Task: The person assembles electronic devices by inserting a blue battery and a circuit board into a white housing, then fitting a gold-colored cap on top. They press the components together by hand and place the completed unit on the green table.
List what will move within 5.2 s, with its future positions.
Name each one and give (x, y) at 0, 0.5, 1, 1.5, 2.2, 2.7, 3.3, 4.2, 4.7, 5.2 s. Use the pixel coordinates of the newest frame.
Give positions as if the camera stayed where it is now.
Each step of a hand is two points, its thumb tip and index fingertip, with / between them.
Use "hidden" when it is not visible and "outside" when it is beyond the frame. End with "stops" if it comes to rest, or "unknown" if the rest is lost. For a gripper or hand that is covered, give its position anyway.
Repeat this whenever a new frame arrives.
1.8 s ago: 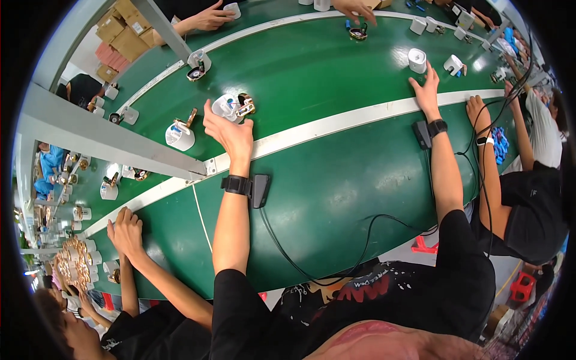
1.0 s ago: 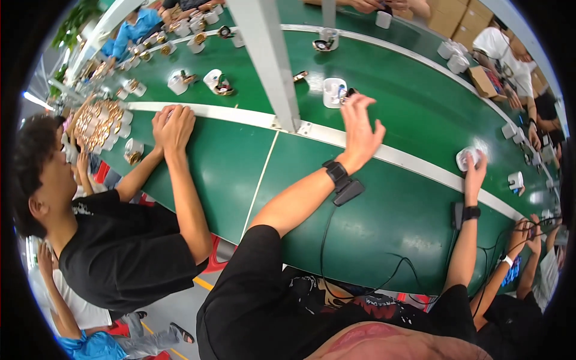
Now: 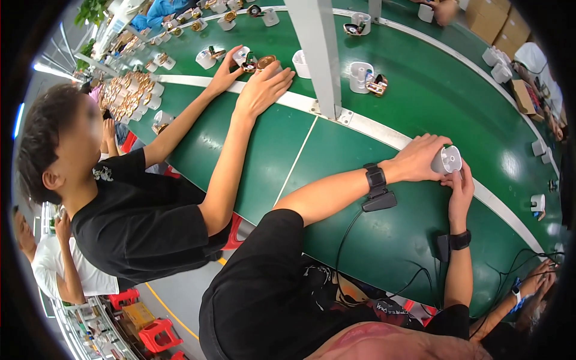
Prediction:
gold cap with circuit board and blue battery: (538, 215) (538, 215) (538, 215) (538, 215) (538, 215) (538, 215) (538, 215) (530, 192) (530, 200) (478, 161)
right hand: (456, 170)/(457, 156) (455, 170)/(454, 157) (455, 170)/(454, 156) (455, 171)/(457, 156) (449, 170)/(459, 152) (443, 173)/(457, 152) (448, 170)/(450, 166) (516, 188)/(523, 187) (529, 203)/(529, 199) (485, 163)/(483, 150)

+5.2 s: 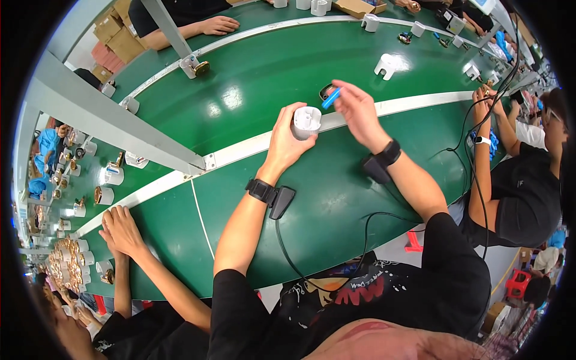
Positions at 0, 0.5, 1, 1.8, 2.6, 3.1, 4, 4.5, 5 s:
white plastic housing: (306, 122) (305, 123) (308, 126) (336, 124) (336, 116) (315, 119) (310, 118) (282, 118) (201, 107)
gold cap with circuit board and blue battery: (329, 94) (330, 83) (322, 88) (351, 88) (354, 88) (321, 105) (317, 104) (304, 114) (181, 112)
white plastic housing: (386, 67) (386, 67) (386, 67) (386, 67) (386, 67) (386, 67) (386, 67) (386, 67) (328, 77)
left hand: (314, 136)/(303, 106) (320, 142)/(311, 110) (321, 142)/(310, 110) (319, 145)/(311, 112) (320, 145)/(311, 112) (321, 143)/(310, 113) (321, 142)/(311, 119) (300, 125)/(283, 99) (241, 110)/(208, 101)
right hand: (344, 89)/(335, 82) (320, 107)/(323, 100) (320, 115)/(320, 108) (318, 115)/(321, 112) (319, 119)/(324, 115) (323, 120)/(324, 116) (321, 119)/(324, 119) (344, 94)/(336, 76) (345, 94)/(341, 76)

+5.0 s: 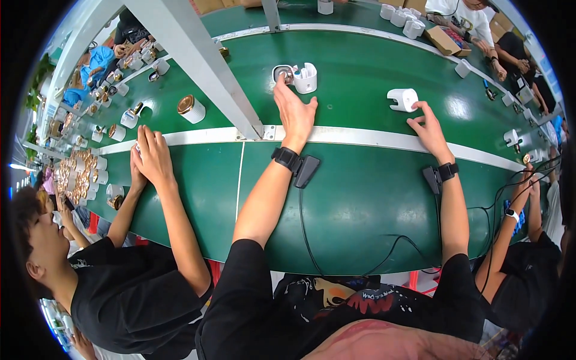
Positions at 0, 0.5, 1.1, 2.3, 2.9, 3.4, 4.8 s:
white plastic housing: (402, 100) (387, 113) (374, 115) (395, 137) (395, 136) (394, 135) (395, 131)
left hand: (311, 98)/(284, 77) (346, 117)/(336, 91) (364, 134)/(360, 104) (374, 161)/(378, 126) (373, 162)/(376, 127) (373, 160)/(375, 126) (370, 155)/(374, 122)
right hand: (409, 122)/(411, 104) (382, 155)/(385, 141) (394, 140)/(391, 136) (388, 140)/(384, 138) stops

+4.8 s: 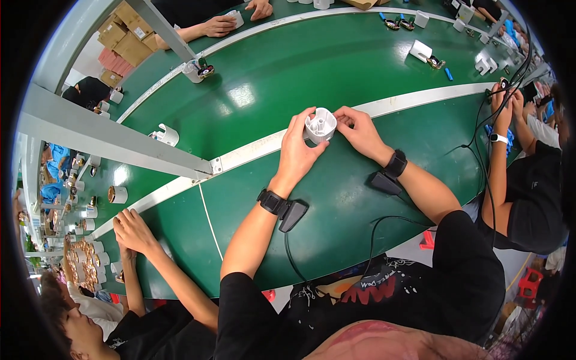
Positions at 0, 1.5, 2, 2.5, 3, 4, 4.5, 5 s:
white plastic housing: (320, 126) (324, 123) (316, 128) (317, 130) (317, 130) (327, 140) (325, 144) (325, 145)
gold cap with circuit board and blue battery: (436, 63) (436, 63) (436, 63) (436, 63) (426, 68) (362, 126) (335, 159) (337, 163)
left hand: (326, 144)/(315, 110) (327, 139)/(313, 107) (327, 141)/(311, 110) (328, 143)/(313, 114) (331, 142)/(317, 114) (331, 157)/(327, 117) (336, 163)/(332, 122) (333, 163)/(337, 134)
right hand: (335, 123)/(332, 120) (338, 124)/(335, 117) (334, 128)/(331, 122) (434, 70)/(439, 67) (427, 66)/(418, 62) (338, 121)/(344, 117) (338, 131)/(334, 129) (347, 133)/(343, 130)

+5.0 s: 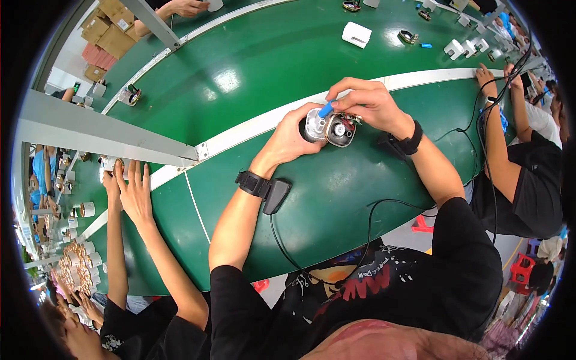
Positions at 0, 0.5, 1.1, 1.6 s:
white plastic housing: (315, 125) (316, 125) (317, 121) (232, 92)
gold cap with circuit board and blue battery: (340, 130) (329, 142) (322, 137) (241, 74)
left hand: (323, 144)/(328, 113) (327, 147)/(333, 105) (327, 146)/(331, 102) (255, 101)/(239, 79)
right hand: (339, 111)/(335, 107) (339, 119)/(332, 113) (345, 126)/(323, 113) (352, 59)/(353, 44)

